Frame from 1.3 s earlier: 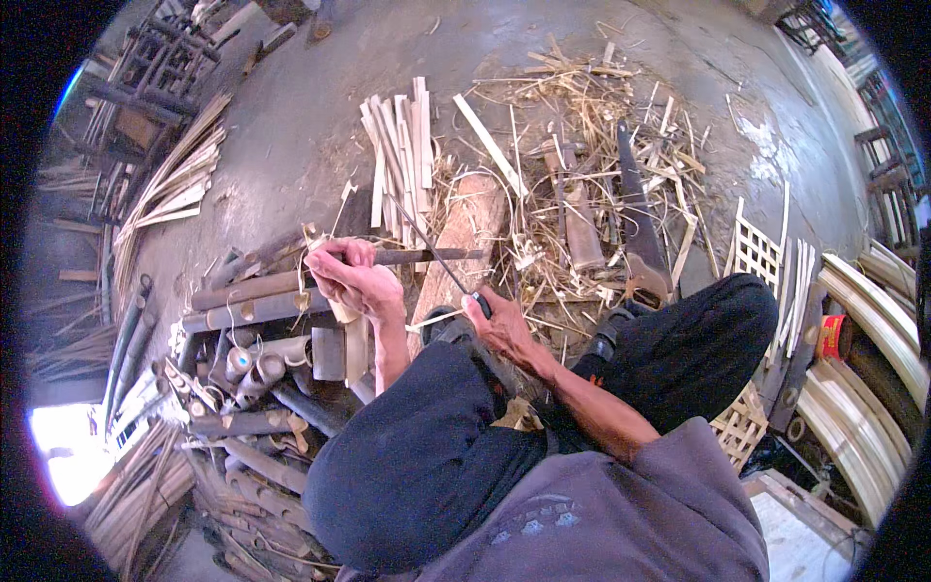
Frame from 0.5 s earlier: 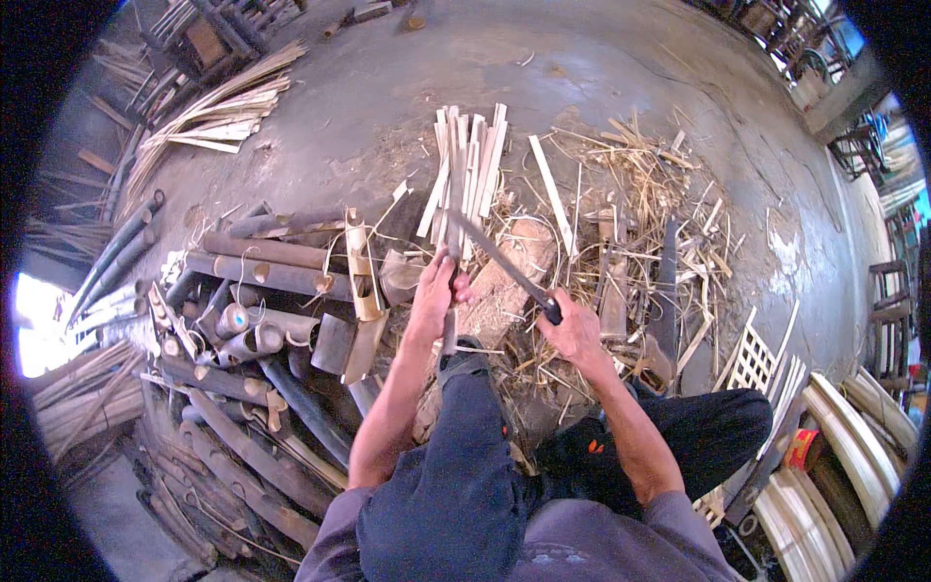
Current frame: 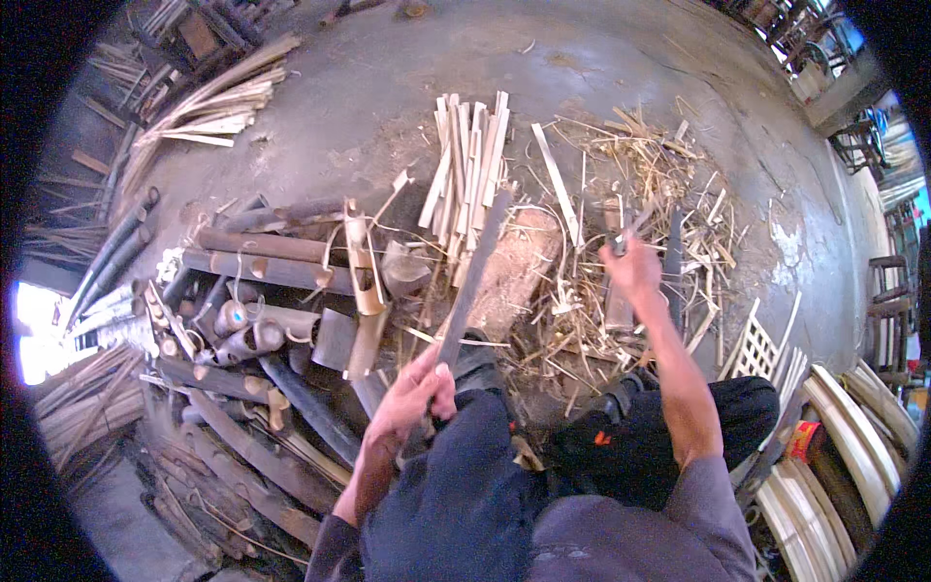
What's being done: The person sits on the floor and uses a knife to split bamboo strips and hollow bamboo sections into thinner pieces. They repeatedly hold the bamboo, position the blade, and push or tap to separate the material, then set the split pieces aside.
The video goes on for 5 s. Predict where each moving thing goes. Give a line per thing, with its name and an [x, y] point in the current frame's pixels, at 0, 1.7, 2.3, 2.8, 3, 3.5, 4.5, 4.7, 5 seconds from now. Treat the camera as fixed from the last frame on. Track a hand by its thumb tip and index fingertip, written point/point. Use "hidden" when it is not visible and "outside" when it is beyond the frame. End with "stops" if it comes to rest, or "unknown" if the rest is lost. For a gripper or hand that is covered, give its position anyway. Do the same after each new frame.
long knife with black handle: [634, 228] [614, 252] [525, 285] [542, 233] [556, 239] [587, 241] [587, 269] [589, 270] [580, 263]
bamboo strip with dark skin: [465, 298] [471, 338] [486, 334] [380, 220] [403, 207] [491, 253] [562, 278] stops
left hand: [452, 370]/[456, 336] [430, 402]/[427, 403] [432, 407]/[425, 407] [414, 261]/[403, 245] [436, 230]/[407, 206] [454, 228]/[498, 233] [554, 278]/[566, 297] stops
right hand: [601, 251]/[614, 238] [590, 294]/[595, 280] [593, 290]/[605, 275] [528, 262]/[532, 260] [537, 272]/[541, 269] [596, 324]/[605, 256] [628, 318]/[602, 377] [626, 322]/[600, 367] [611, 332]/[590, 299]

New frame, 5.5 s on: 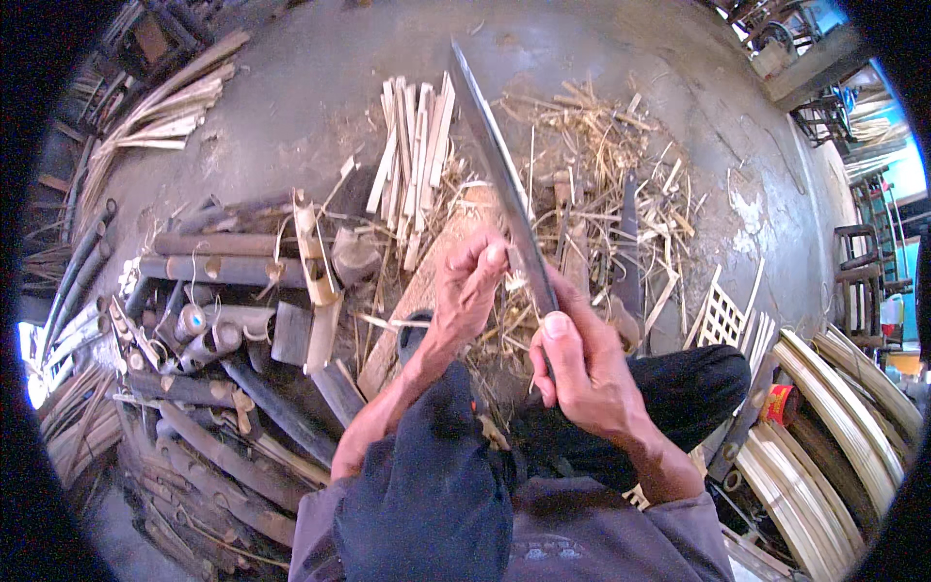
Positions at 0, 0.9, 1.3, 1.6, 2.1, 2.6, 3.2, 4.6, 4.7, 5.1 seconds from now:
long knife with black handle: [512, 204] [526, 184] [522, 232] [517, 208] [561, 202] [572, 224] [535, 217] [463, 258] [461, 261] [453, 257]
bamboo strip with dark skin: [506, 250] [496, 251] [497, 255] [504, 259] [530, 229] [536, 233] [516, 239] [500, 167] [497, 169] [464, 159]
left hand: [493, 245]/[505, 263] [377, 263]/[390, 244] [357, 268]/[365, 259] [524, 222]/[519, 195] [593, 198]/[583, 184] [601, 205]/[588, 195] [573, 200]/[556, 193] [519, 197]/[500, 189] [517, 195]/[499, 191] [487, 185]/[470, 188]
right hand: [541, 321]/[529, 268] [558, 308]/[540, 248] [538, 295]/[521, 260] [526, 274]/[516, 248] [559, 247]/[552, 247] [569, 253]/[567, 246] [532, 246]/[524, 232] [464, 287]/[474, 289] [463, 289]/[472, 291] [464, 288]/[474, 280]

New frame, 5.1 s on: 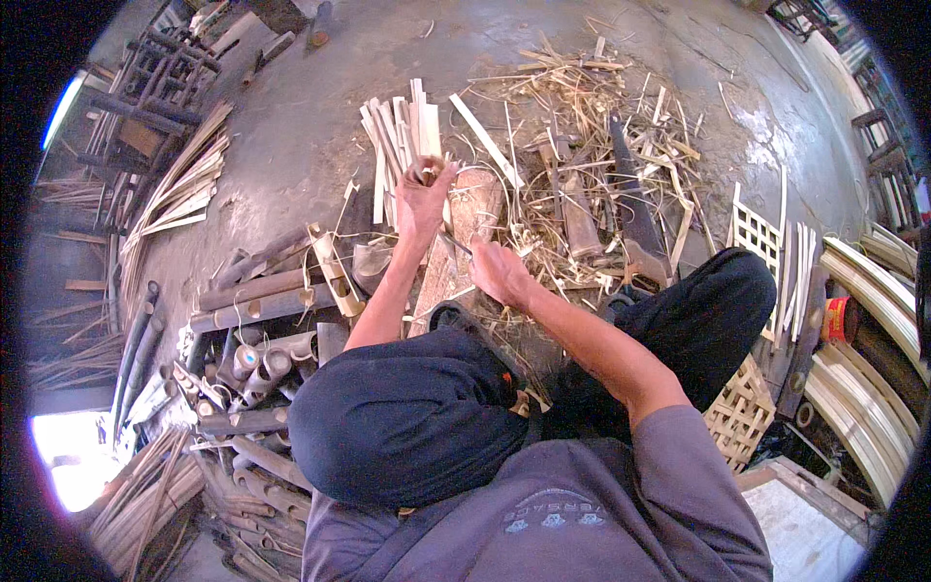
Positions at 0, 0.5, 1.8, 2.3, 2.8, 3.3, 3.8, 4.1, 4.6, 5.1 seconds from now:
long knife with black handle: [455, 243] [409, 262] [444, 264] [425, 257] [439, 262] [481, 278] stops
bamboo strip with dark skin: [431, 153] [360, 270] [356, 277] [386, 266] [404, 273] [539, 137] [800, 264] stops
left hand: [454, 169]/[443, 176] [391, 232]/[381, 236] [309, 255]/[320, 266] [325, 244]/[362, 233] [342, 248]/[370, 223] [413, 238]/[428, 232] [490, 287]/[497, 284] [471, 298]/[474, 290] [464, 335]/[463, 327] [455, 326]/[457, 322]
right hand: [472, 269]/[481, 259] [458, 299]/[468, 296] [462, 262]/[466, 236] [459, 272]/[475, 269] [477, 266]/[489, 283] [615, 187]/[625, 180] [822, 266]/[837, 263] [637, 189]/[644, 189] [536, 230]/[545, 232] [515, 188]/[522, 186]

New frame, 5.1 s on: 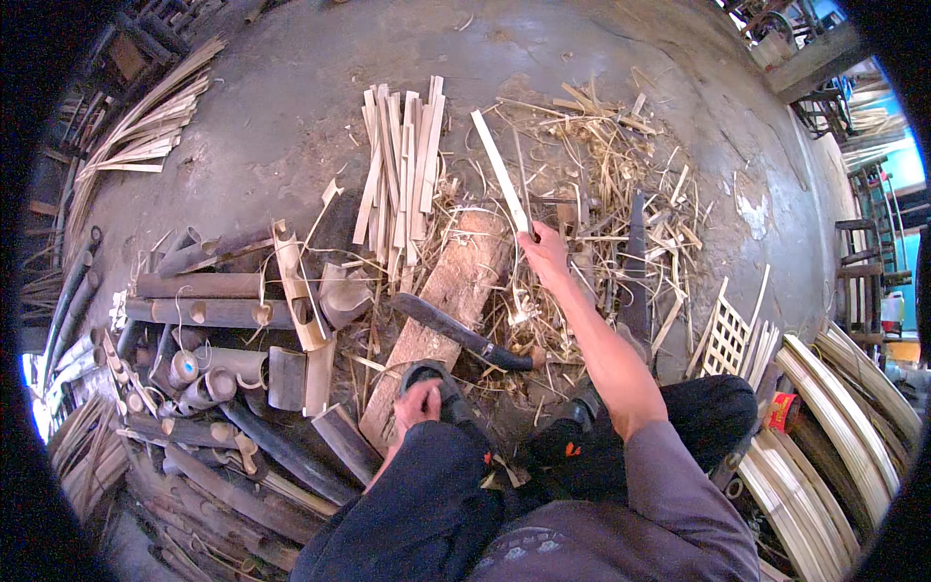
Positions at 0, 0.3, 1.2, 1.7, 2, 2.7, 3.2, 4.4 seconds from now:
long knife with black handle: [463, 335] [463, 335] [471, 305] [372, 348] [381, 350] [481, 328] [401, 334] [475, 319]
bamboo strip with dark skin: [500, 172] [381, 262] [356, 311] [394, 347] [402, 349] [388, 342] [398, 337] [382, 336]
thin bamboo sliver: [521, 175] [426, 228] [642, 186] stops
left hand: [436, 385]/[438, 381] [321, 218]/[344, 213] [306, 306]/[320, 281] [259, 364]/[306, 368] [270, 371]/[319, 381] [269, 367]/[289, 337] [299, 353]/[325, 356] [296, 336]/[328, 335]
right hand: [525, 240]/[531, 237] [492, 310]/[481, 305] [499, 365]/[512, 337] [440, 412]/[444, 386] [442, 399]/[451, 384] [495, 360]/[506, 362] [444, 399]/[449, 382] [495, 356]/[505, 359]

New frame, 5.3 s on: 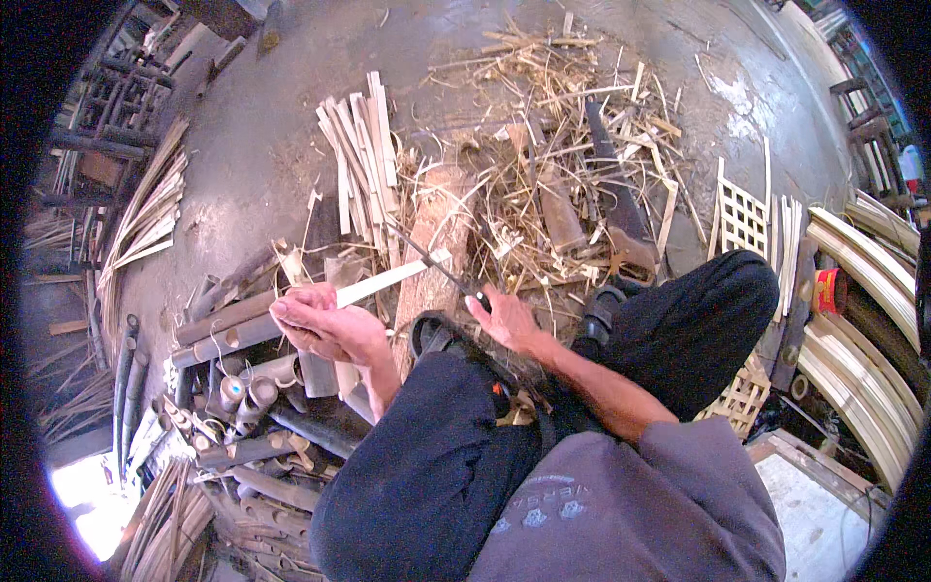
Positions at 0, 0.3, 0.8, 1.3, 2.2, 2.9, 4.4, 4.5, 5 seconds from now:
long knife with black handle: [439, 268] [367, 291] [442, 269] [461, 265] [443, 274] [458, 260] [511, 152] [408, 220] [404, 200]
bamboo strip with dark skin: [371, 285] [379, 279] [374, 280] [373, 274] [368, 285] [363, 279] [361, 304] [376, 304] [373, 298]
left hand: [272, 302]/[307, 311] [279, 303]/[306, 308] [283, 296]/[313, 301] [271, 291]/[304, 297] [269, 313]/[299, 312] [274, 295]/[294, 289] [394, 365]/[383, 334] [395, 335]/[386, 305] [391, 339]/[399, 321]
right hand: [467, 303]/[486, 303] [423, 334]/[432, 319] [453, 305]/[468, 299] [465, 293]/[481, 296] [460, 302]/[478, 299] [477, 288]/[496, 288] [488, 179]/[503, 163] [473, 239]/[480, 220] [467, 226]/[477, 210]

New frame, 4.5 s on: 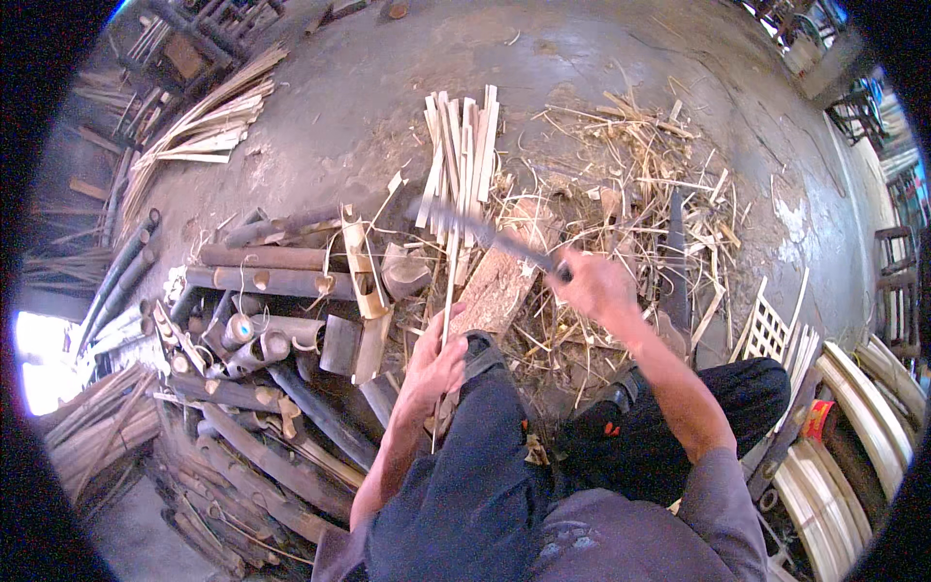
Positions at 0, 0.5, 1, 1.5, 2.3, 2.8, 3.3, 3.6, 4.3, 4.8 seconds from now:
long knife with black handle: [498, 240] [504, 221] [506, 230] [575, 214] [565, 226] [541, 225] [531, 238] [530, 242] [519, 230] [503, 245]
bamboo strip with dark skin: [447, 308] [445, 301] [455, 308] [452, 327] [436, 244] [496, 262] [525, 282] [523, 284] [525, 285] [519, 297]
left hand: [458, 344]/[454, 313] [451, 347]/[459, 332] [448, 350]/[456, 328] [425, 367]/[435, 343] [437, 228]/[436, 210] [474, 260]/[507, 263] [514, 273]/[531, 273] [514, 275]/[533, 276] [518, 278]/[541, 277] [499, 288]/[515, 276]
right hand: [553, 281]/[562, 265] [556, 267]/[566, 255] [554, 274]/[563, 264] [600, 263]/[611, 257] [580, 327]/[582, 272] [566, 327]/[549, 301] [578, 309]/[552, 362] [577, 312]/[553, 363] [559, 336]/[544, 294] [540, 354]/[532, 299]

